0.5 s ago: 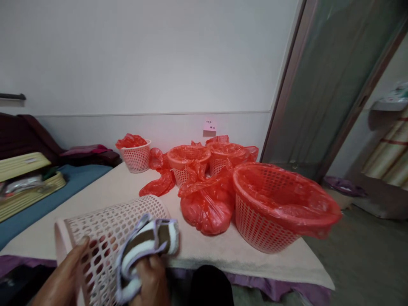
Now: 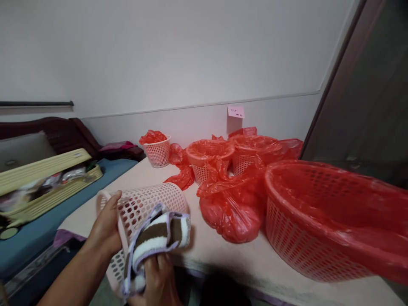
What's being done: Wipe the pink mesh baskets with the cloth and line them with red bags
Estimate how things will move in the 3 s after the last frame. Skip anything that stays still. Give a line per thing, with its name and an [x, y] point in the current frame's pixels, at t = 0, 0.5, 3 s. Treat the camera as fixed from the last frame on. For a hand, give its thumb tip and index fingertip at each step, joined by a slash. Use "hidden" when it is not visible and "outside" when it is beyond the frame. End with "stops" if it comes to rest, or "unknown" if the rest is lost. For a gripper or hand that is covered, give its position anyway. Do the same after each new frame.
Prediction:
pale pink mesh basket: [140, 223] [140, 219] [144, 214]
brown and white striped cloth: [156, 241] [177, 223] [181, 220]
left hand: [129, 193]/[142, 194] [152, 240]/[154, 230] [163, 262]/[164, 234]
right hand: [127, 287]/[139, 242] [165, 238]/[168, 217] [167, 234]/[171, 217]

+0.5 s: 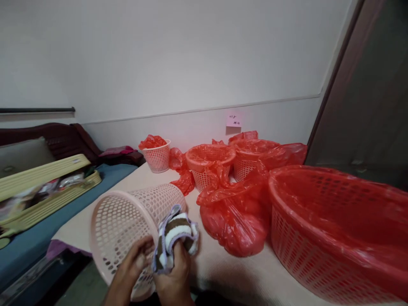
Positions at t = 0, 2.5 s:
left hand: [147, 255]/[151, 243] [160, 281]/[161, 247]

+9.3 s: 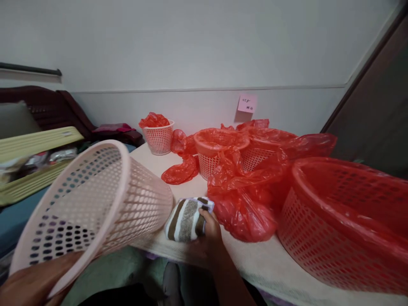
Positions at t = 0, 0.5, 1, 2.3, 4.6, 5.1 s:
pale pink mesh basket: hidden [129, 182] [137, 180] [137, 180] [137, 180] [132, 180]
brown and white striped cloth: [188, 218] [187, 217] [185, 216] [193, 209] [179, 238] [179, 238]
red plastic bag: [180, 172] [180, 172] [180, 172] [186, 174] outside [147, 166]

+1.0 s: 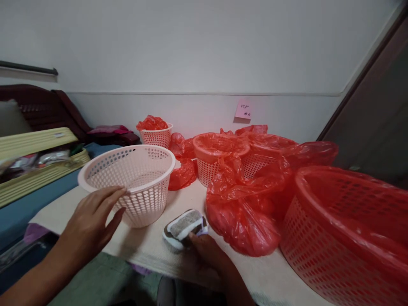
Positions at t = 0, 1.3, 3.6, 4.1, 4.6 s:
pale pink mesh basket: [135, 184] [135, 184] [135, 184] [126, 187] [135, 212]
brown and white striped cloth: [184, 229] [191, 220] [176, 262] stops
red plastic bag: [182, 175] [184, 179] outside [143, 173] [147, 227]
left hand: [124, 207]/[129, 191] [186, 189]/[183, 187] unknown
right hand: [187, 239]/[189, 256] [184, 253]/[179, 244] unknown

